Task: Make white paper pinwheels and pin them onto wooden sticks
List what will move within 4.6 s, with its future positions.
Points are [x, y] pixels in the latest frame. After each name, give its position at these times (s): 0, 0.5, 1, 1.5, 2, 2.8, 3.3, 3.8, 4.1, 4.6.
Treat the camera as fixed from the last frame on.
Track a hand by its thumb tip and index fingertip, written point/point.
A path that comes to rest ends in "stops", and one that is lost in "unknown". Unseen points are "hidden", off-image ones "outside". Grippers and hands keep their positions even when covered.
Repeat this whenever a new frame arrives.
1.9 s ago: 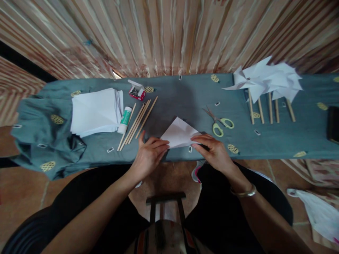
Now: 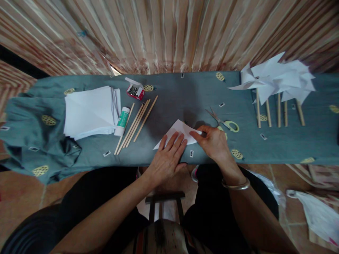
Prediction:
creased white paper square: [180, 133] [180, 134] [181, 133] [181, 136] [181, 136] [181, 133] [174, 123] [164, 111] [158, 103] [171, 119]
green-handled scissors: [221, 123] [221, 123] [221, 123] [221, 123] [221, 123] [221, 123] [220, 125] [212, 129] [205, 135] [189, 145]
left hand: [187, 164]/[187, 142] [187, 164]/[187, 141] [188, 166]/[186, 141] [178, 166]/[176, 142] [152, 168]/[152, 150] [165, 147]/[167, 140] [160, 138]/[158, 127] [146, 120]/[142, 116] [136, 114]/[136, 113] [153, 121]/[152, 119]
right hand: [191, 131]/[194, 135] [191, 131]/[194, 135] [188, 139]/[193, 124] [202, 139]/[209, 124] [218, 137]/[218, 123] [200, 140]/[197, 139] [220, 130]/[223, 121] [215, 135]/[214, 128] [207, 146]/[201, 139] [196, 163]/[189, 146]

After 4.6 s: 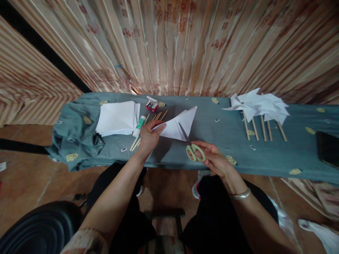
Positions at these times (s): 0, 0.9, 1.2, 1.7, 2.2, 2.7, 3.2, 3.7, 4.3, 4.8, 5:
creased white paper square: [177, 126] [165, 110] [173, 114] [175, 116] [177, 118] [175, 119] [175, 120] [174, 120] [175, 120] [178, 123] [179, 123]
green-handled scissors: [191, 145] [196, 149] [193, 150] stops
left hand: [166, 124]/[164, 124] [154, 117]/[152, 116] [161, 122]/[159, 119] [163, 123]/[161, 121] [165, 125]/[163, 122] [165, 124]/[162, 122] [165, 123]/[162, 120] [164, 124]/[162, 122] [164, 124]/[161, 122] [169, 126]/[166, 122] [169, 127]/[166, 122]
right hand: [196, 153]/[191, 144] [195, 154]/[188, 147] [191, 158]/[184, 150] stops

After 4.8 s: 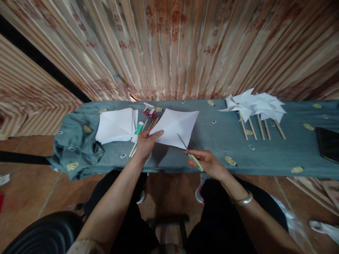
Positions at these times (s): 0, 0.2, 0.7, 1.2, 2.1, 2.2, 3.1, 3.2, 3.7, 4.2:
creased white paper square: [175, 127] [176, 127] [178, 129] [178, 129] [180, 130] [180, 130] [181, 142] [182, 146] [189, 129] [178, 123]
green-handled scissors: [190, 153] [190, 153] [191, 153] [191, 152] [192, 152] [192, 152] [218, 135] [209, 137] [210, 131] [195, 133]
left hand: [165, 131]/[162, 127] [165, 131]/[162, 127] [168, 134]/[166, 130] [168, 133]/[166, 130] [171, 135]/[169, 134] [170, 135]/[169, 134] [171, 140]/[168, 139] [172, 143]/[169, 144] [171, 133]/[165, 120] [174, 132]/[170, 132]
right hand: [187, 162]/[182, 154] [187, 162]/[182, 154] [186, 162]/[188, 161] [186, 161]/[184, 156] [185, 160]/[185, 160] [185, 160]/[186, 160] [206, 141]/[211, 131] [200, 144]/[204, 132] [202, 135]/[207, 128] [186, 132]/[190, 127]

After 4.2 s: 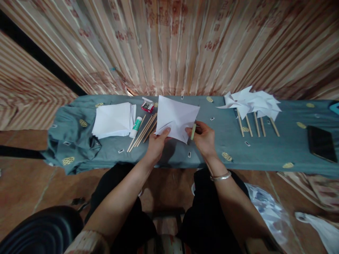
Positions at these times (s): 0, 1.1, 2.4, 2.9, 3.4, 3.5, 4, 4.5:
creased white paper square: [176, 119] [171, 119] [159, 114] stops
green-handled scissors: [194, 129] [190, 132] [181, 148] stops
left hand: [173, 128]/[169, 127] [171, 131]/[169, 127] [167, 127]/[162, 123] [168, 127]/[162, 120] [169, 127]/[162, 120] [168, 127]/[161, 119] [168, 128]/[164, 126] [168, 127]/[163, 126]
right hand: [185, 128]/[188, 123] [179, 132]/[183, 127] [178, 152]/[173, 153] [180, 152]/[175, 153] [180, 152]/[175, 153] [179, 153]/[175, 153] [177, 155]/[175, 153] [177, 156]/[176, 155]

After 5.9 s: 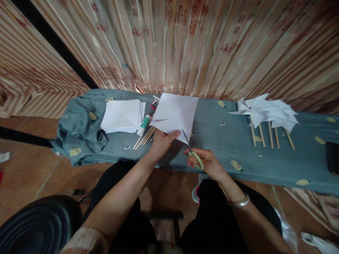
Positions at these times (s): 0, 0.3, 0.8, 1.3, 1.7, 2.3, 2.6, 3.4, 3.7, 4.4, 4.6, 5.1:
creased white paper square: [175, 115] [177, 118] [178, 119] [180, 119] [182, 121] [183, 121] [185, 122] [186, 123] [186, 124] [186, 124] [179, 118] [183, 127]
green-handled scissors: [191, 151] [192, 150] [192, 151] [192, 151] [193, 151] [194, 151] [194, 151] [194, 150] [194, 150] [194, 150] [196, 153] [227, 135]
left hand: [181, 131]/[176, 123] [183, 133]/[178, 129] [183, 135]/[179, 130] [184, 135]/[179, 130] [185, 138]/[181, 135] [185, 139]/[182, 136] [187, 140]/[182, 137] [187, 141]/[183, 138] [187, 141]/[183, 138] [187, 141]/[183, 136] [182, 134]/[178, 129] [180, 143]/[180, 137]
right hand: [187, 159]/[184, 156] [187, 159]/[183, 155] [187, 160]/[184, 155] [187, 159]/[184, 156] [187, 160]/[189, 160] [187, 160]/[187, 158] [189, 158]/[189, 159] [188, 159]/[192, 161] [187, 157]/[196, 163] [188, 158]/[190, 160] [195, 159]/[190, 159] [220, 135]/[215, 135]

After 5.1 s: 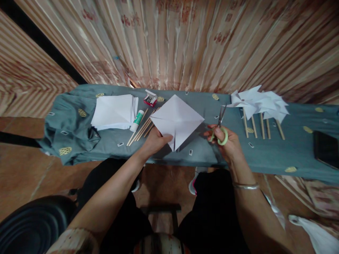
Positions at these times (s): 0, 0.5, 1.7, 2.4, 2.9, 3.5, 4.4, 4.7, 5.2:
creased white paper square: [176, 121] [184, 131] [165, 108] [157, 105] [161, 107] [160, 107] [160, 106] [159, 107] [166, 111]
green-handled scissors: [219, 128] [210, 128] [192, 125] [179, 144] stops
left hand: [173, 137]/[174, 132] [175, 145]/[176, 141] [173, 126]/[168, 122] [164, 124]/[159, 126] [167, 126]/[161, 131] [167, 125]/[163, 125] [166, 124]/[161, 126] [166, 125]/[162, 125] [170, 129]/[167, 126]
right hand: [212, 128]/[208, 128] [199, 133]/[201, 128] [181, 126]/[182, 127] [173, 151]/[170, 150] [173, 151]/[171, 150] [175, 149]/[172, 149] [172, 152]/[171, 150] stops

